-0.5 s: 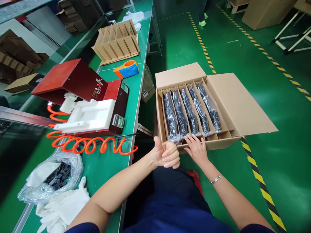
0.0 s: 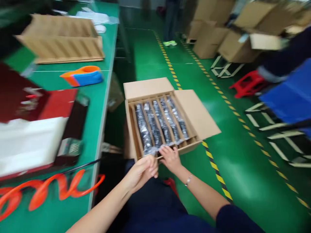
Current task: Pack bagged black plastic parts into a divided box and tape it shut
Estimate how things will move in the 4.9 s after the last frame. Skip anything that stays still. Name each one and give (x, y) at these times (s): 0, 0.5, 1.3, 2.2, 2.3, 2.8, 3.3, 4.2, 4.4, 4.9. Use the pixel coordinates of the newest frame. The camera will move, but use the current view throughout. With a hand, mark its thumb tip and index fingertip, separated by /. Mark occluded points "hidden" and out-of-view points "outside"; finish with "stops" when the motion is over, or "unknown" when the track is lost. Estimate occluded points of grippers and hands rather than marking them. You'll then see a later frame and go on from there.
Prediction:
bagged black plastic part: (143, 129) (143, 129) (143, 129) (143, 129) (143, 129) (141, 130) (149, 133) (147, 144) (151, 143) (157, 139)
right hand: (160, 160)/(158, 151) (160, 163)/(160, 152) (160, 164)/(160, 153) (188, 120)/(185, 113) (168, 128)/(166, 123) (145, 134)/(144, 125) (161, 135)/(162, 127) (161, 143)/(156, 138) (161, 144)/(159, 137) (169, 148)/(167, 142)

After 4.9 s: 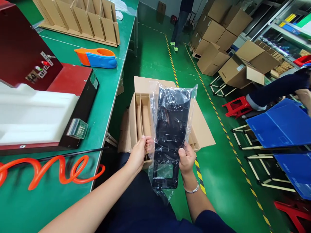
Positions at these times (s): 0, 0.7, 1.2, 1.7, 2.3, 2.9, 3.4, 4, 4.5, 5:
bagged black plastic part: (170, 137) (168, 140) (165, 139) (149, 126) (163, 139) (160, 135) (156, 134) (161, 135) (163, 130) (165, 131)
left hand: (148, 132)/(151, 139) (148, 133)/(151, 140) (146, 134)/(148, 141) (152, 135)/(151, 145) (160, 142)/(161, 141) (160, 141)/(160, 137) (156, 138)/(158, 135) (154, 140)/(159, 137) (149, 135)/(151, 141) (151, 135)/(149, 144)
right hand: (179, 148)/(175, 142) (179, 142)/(175, 137) (176, 136)/(173, 132) (155, 118)/(155, 119) (179, 137)/(179, 127) (167, 134)/(168, 124) (161, 157)/(158, 151) (170, 152)/(166, 143) (172, 152)/(169, 143) (174, 155)/(171, 146)

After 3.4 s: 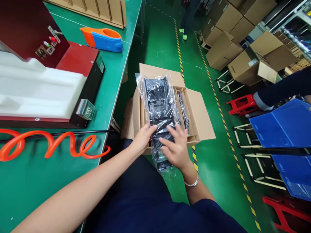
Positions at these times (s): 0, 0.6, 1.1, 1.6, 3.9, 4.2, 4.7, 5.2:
bagged black plastic part: (160, 121) (164, 122) (166, 118) (169, 119) (169, 125) (169, 124) (164, 124) (165, 123)
left hand: (160, 124)/(161, 122) (158, 126)/(162, 125) (153, 122)/(154, 128) (154, 122)/(152, 130) (158, 122)/(158, 119) (158, 123)/(159, 122) (152, 120)/(157, 124) unknown
right hand: (163, 143)/(161, 138) (172, 139)/(168, 131) (174, 139)/(172, 132) (175, 142)/(173, 134) (176, 147)/(171, 142) (176, 145)/(172, 139) (171, 139)/(168, 133) (171, 138)/(168, 133)

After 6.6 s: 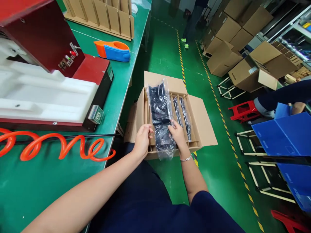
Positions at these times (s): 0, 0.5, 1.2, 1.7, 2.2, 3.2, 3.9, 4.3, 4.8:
bagged black plastic part: (162, 119) (153, 114) (151, 117) (157, 115) stops
bagged black plastic part: hidden (162, 111) (162, 112) (174, 114) (169, 116) (173, 130) (176, 135) (169, 119) (166, 115)
left hand: (150, 125)/(151, 127) (153, 127)/(154, 129) (163, 136)/(165, 137) (163, 140)/(163, 129) (165, 137)/(168, 135) (167, 137)/(166, 140) (165, 134)/(166, 132) (166, 140)/(168, 136) (168, 146)/(170, 141)
right hand: (169, 127)/(168, 121) (158, 126)/(161, 120) (162, 123)/(164, 116) (179, 124)/(180, 115) (185, 140)/(183, 128) (182, 139)/(181, 129) (179, 131)/(180, 120) (173, 117)/(170, 106) (166, 125)/(165, 115)

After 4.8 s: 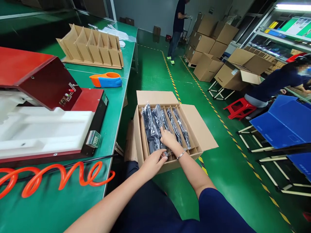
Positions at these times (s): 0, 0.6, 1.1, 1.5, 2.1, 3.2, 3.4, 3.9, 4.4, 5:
bagged black plastic part: hidden (166, 126) (179, 128) (169, 143) (168, 144) (163, 151) (164, 148) (172, 132) (172, 130) (169, 128)
left hand: (166, 157)/(168, 152) (167, 158)/(169, 154) (162, 150)/(162, 141) (160, 153)/(166, 141) (163, 153)/(166, 143) (159, 146)/(163, 141) (158, 145)/(162, 140) (165, 150)/(166, 146) (166, 153)/(167, 148) (166, 155)/(170, 153)
right hand: (163, 136)/(160, 127) (168, 137)/(167, 127) (187, 134)/(188, 124) (183, 152)/(182, 141) (182, 153)/(182, 141) (183, 153)/(178, 139) (179, 155)/(177, 137) (177, 131)/(172, 121) (172, 135)/(169, 126) (176, 132)/(174, 126)

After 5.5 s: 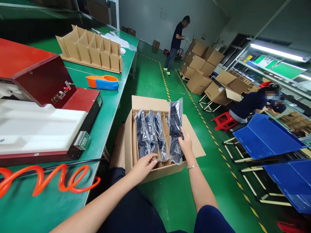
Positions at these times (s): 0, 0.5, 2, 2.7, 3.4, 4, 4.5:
bagged black plastic part: (175, 131) (170, 148) (166, 148) (175, 146) (172, 135) (169, 136) (169, 136)
bagged black plastic part: hidden hidden hidden hidden hidden (172, 130) (182, 135)
left hand: (156, 160)/(159, 157) (159, 163)/(161, 159) (159, 162)/(158, 163) (158, 162)/(159, 153) (158, 172)/(161, 164) (158, 173)/(162, 167) (157, 169)/(161, 158)
right hand: (180, 138)/(179, 128) (178, 159)/(180, 149) (182, 157)/(177, 144) (180, 145)/(181, 134) (171, 138)/(167, 131) (171, 138)/(172, 135) (187, 136)/(189, 128)

